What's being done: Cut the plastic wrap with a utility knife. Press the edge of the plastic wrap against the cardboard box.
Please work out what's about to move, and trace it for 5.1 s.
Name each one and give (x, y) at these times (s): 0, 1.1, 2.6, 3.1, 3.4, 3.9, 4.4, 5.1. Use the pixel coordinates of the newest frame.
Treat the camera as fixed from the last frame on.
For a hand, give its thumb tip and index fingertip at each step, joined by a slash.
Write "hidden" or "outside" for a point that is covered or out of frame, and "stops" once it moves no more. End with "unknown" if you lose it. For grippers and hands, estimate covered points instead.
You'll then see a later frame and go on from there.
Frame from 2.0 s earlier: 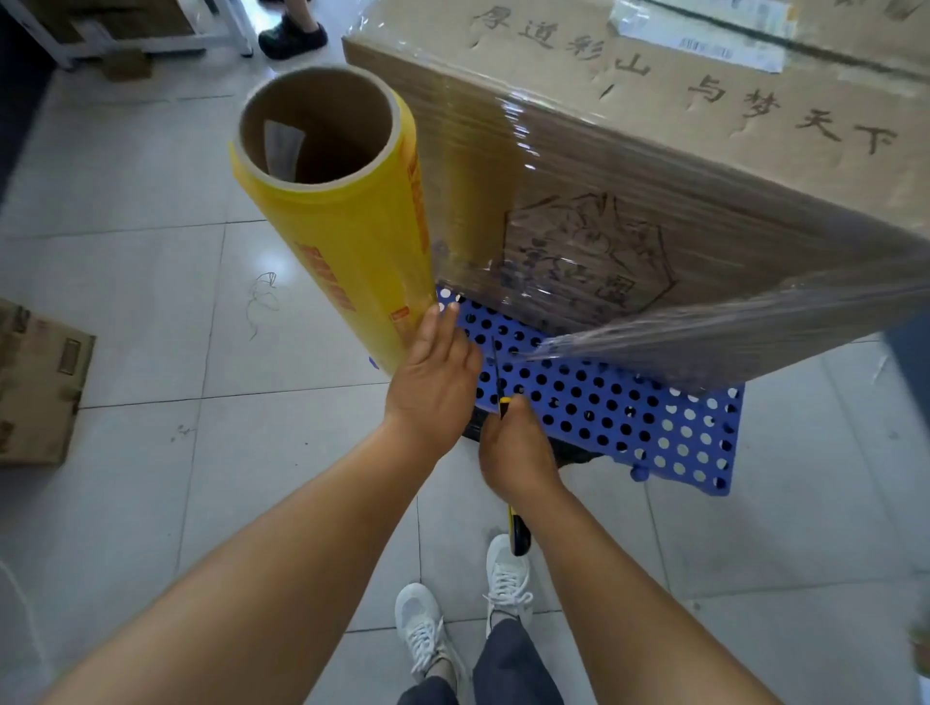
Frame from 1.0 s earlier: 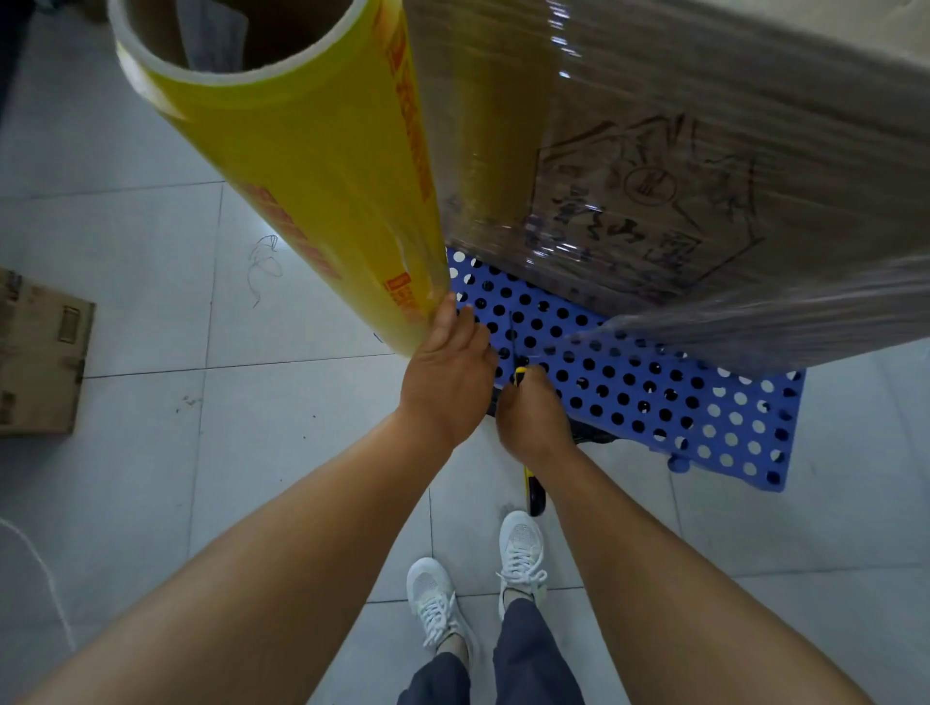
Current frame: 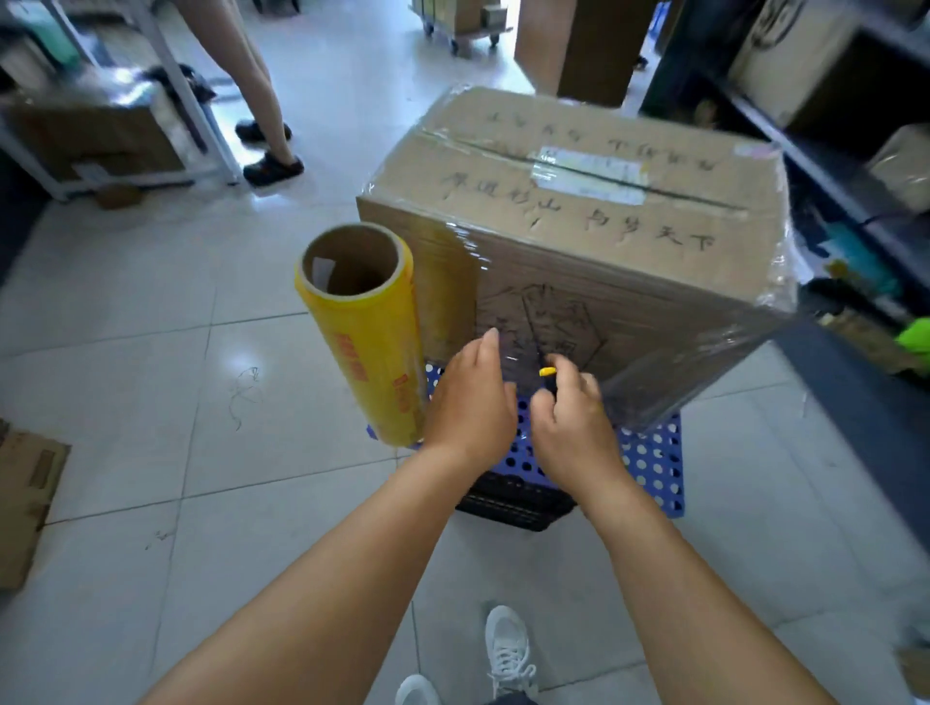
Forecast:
yellow and black utility knife: (549, 378) (607, 214) (618, 217) stops
loose end of clear plastic wrap: (639, 381) (639, 381) (584, 400) (576, 434) (576, 422) (591, 419) (587, 428) (557, 358)
left hand: (508, 372)/(491, 318) (556, 316)/(515, 264) (533, 429)/(537, 429) (536, 456)/(539, 457) (536, 452)/(537, 448) (578, 419)/(578, 418) (560, 428)/(563, 421) (547, 407)/(550, 407)
right hand: (543, 382)/(545, 348) (588, 218)/(590, 173) (636, 418)/(619, 402) (588, 404)/(622, 413) (600, 399)/(599, 406) (593, 397)/(592, 402) (591, 422)/(605, 430) (521, 304)/(525, 314)

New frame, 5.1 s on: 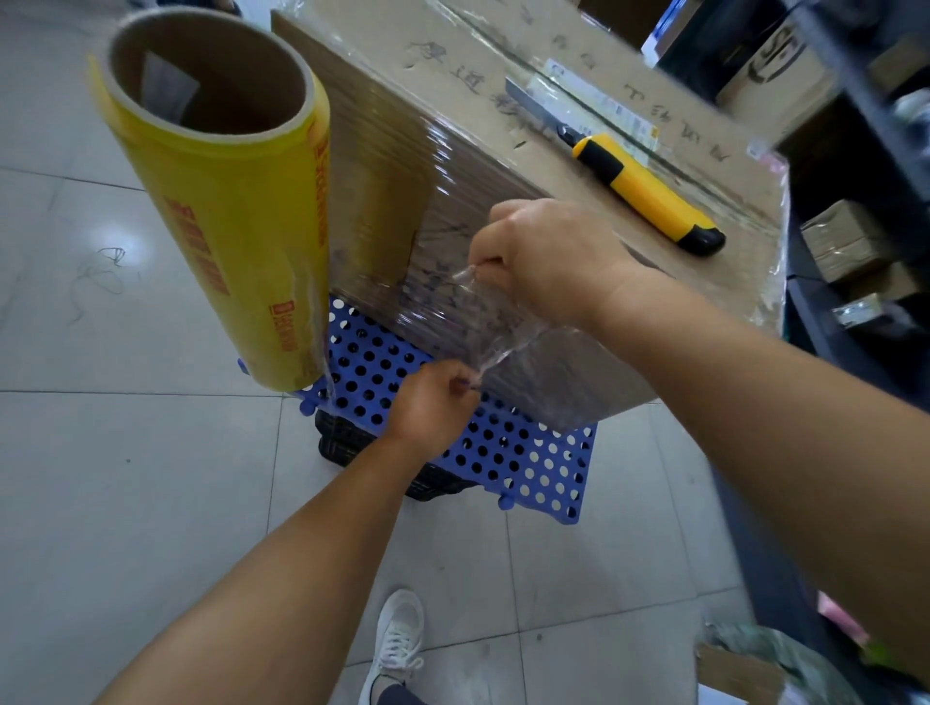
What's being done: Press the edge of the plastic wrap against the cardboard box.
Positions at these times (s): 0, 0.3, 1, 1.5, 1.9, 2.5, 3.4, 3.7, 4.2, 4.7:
loose end of clear plastic wrap: (501, 331) (488, 325) (472, 308) (465, 322) (452, 331) (444, 350) (454, 308) (460, 317) (464, 297) (465, 300)
left hand: (470, 385)/(474, 386) (430, 378)/(433, 390) (414, 362)/(422, 376) (424, 338)/(426, 348) (418, 337)/(417, 346) (405, 333)/(396, 321) (392, 375)/(387, 319) (395, 382)/(385, 318) (402, 397)/(400, 328) (410, 407)/(400, 346)
right hand: (476, 248)/(477, 264) (504, 240)/(506, 256) (494, 174)/(488, 186) (502, 322)/(443, 293) (474, 330)/(420, 293) (471, 359)/(423, 329) (432, 373)/(393, 338) (473, 330)/(433, 286) (490, 290)/(444, 236) (509, 316)/(469, 262)

